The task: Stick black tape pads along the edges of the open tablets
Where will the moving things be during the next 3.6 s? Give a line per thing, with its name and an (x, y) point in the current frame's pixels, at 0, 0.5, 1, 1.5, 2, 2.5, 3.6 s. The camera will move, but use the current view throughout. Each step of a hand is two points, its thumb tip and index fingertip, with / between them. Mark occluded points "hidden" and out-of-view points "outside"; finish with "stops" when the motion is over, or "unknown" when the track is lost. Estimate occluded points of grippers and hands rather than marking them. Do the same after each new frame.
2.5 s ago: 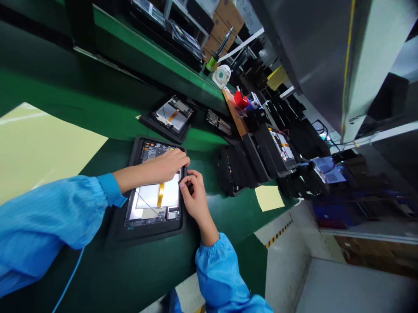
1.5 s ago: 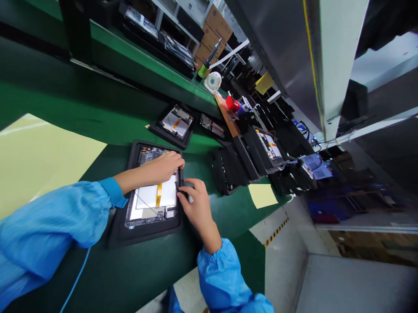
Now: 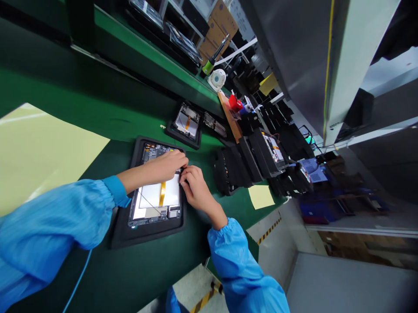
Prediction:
left hand: (170, 166)/(180, 170) (169, 167)/(179, 172) (172, 165)/(180, 169) (175, 187)/(177, 199) (184, 183)/(177, 185) (186, 174)/(178, 179) (180, 171)/(179, 177)
right hand: (184, 182)/(179, 185) (187, 187)/(184, 190) (184, 185)/(182, 185) (203, 186)/(201, 188) (202, 187)/(200, 189) (183, 187)/(182, 187) (185, 203)/(179, 197)

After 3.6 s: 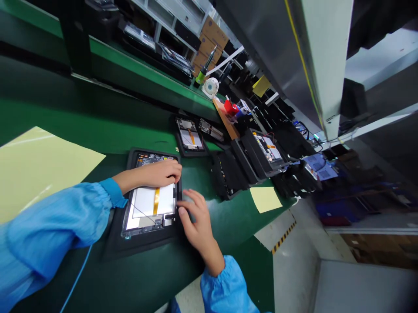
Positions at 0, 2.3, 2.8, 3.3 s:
left hand: (174, 177)/(173, 184) (159, 140)/(161, 148) stops

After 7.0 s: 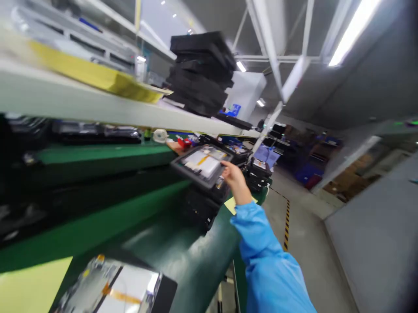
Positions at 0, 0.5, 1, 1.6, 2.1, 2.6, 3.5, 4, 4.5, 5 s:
open tablet on black mat: (114, 289) (114, 289) (114, 289) (115, 298) outside stops
open tablet in black tray: (202, 163) (214, 166) stops
open tablet in black tray: hidden outside (159, 239) (163, 244) stops
small wired speaker module: hidden hidden hidden (145, 308) (153, 296) (144, 299) outside outside hidden hidden
right hand: (221, 161)/(222, 162) (219, 181)/(214, 180) (184, 240)/(186, 232) outside/(148, 311) (151, 302)/(151, 296) (144, 307)/(138, 296) outside outside outside outside

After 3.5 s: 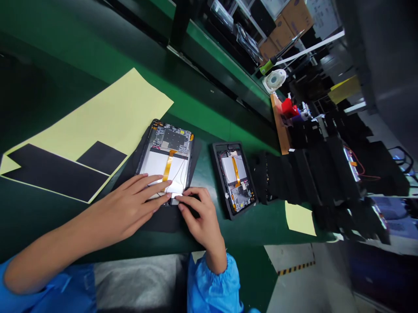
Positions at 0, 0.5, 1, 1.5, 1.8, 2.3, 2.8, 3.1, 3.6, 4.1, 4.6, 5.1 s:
black square tape pad: (99, 156) (99, 156) (99, 156) (99, 156) (97, 158) (60, 171) (85, 235) (108, 249) (143, 228) (148, 223) (144, 240) (142, 240)
small black tape strip: hidden hidden hidden hidden hidden hidden hidden (136, 157) (195, 194) (189, 198) (191, 198) (180, 198)
left hand: (152, 203)/(172, 197) (165, 209)/(176, 198) (95, 186)/(112, 166) (90, 175)/(88, 151) (90, 174)/(86, 150) (90, 171)/(89, 151) (135, 176)/(166, 169) (161, 216)/(166, 207) (170, 199)/(171, 200) (170, 193)/(172, 197) (170, 205)/(177, 199) (172, 208)/(177, 200)
right hand: (182, 204)/(175, 198) (188, 209)/(171, 206) (112, 141)/(106, 137) (108, 139)/(103, 139) (105, 139)/(104, 143) (92, 160)/(79, 171) (103, 185)/(101, 195) (143, 168)/(137, 175) (204, 216)/(197, 196) (200, 219)/(191, 201) (202, 219)/(192, 201) (195, 213)/(181, 198)

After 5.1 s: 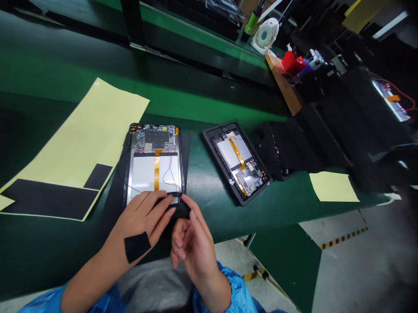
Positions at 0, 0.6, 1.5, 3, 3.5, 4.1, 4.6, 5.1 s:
black square tape pad: (137, 247) (146, 230) (154, 229) (157, 231) (157, 230) (157, 231) (160, 229) (163, 232)
left hand: (169, 208)/(173, 199) (174, 194)/(170, 204) (172, 193)/(171, 205) stops
right hand: (192, 209)/(180, 196) (187, 210)/(181, 195) (175, 186)/(179, 184) (184, 181)/(178, 177) (185, 206)/(180, 196) (180, 182)/(181, 183) (182, 183)/(179, 178) (191, 196)/(179, 196)

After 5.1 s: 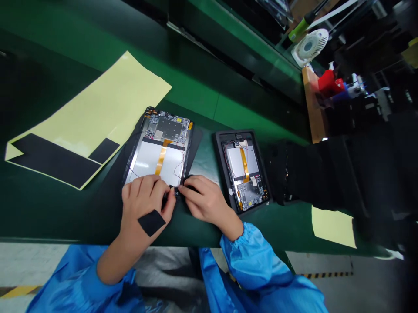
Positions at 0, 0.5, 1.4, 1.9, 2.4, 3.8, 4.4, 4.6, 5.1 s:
black square tape pad: (152, 223) (140, 228) (111, 213) (136, 215) (141, 223) (167, 155) (161, 167) (168, 151) (169, 150)
left hand: (168, 187)/(166, 194) (164, 188)/(163, 194) (154, 195)/(166, 195) (161, 204)/(164, 206) (160, 206)/(156, 213) (181, 168)/(178, 179) (175, 176)/(172, 189) (179, 159)/(176, 169) (181, 153)/(177, 162)
right hand: (188, 195)/(176, 192) (179, 188)/(179, 193) (182, 204)/(173, 197) (149, 218)/(141, 203) (155, 245)/(155, 253) (166, 219)/(169, 195) (158, 227)/(163, 200) (159, 225)/(165, 199) (172, 208)/(175, 186)

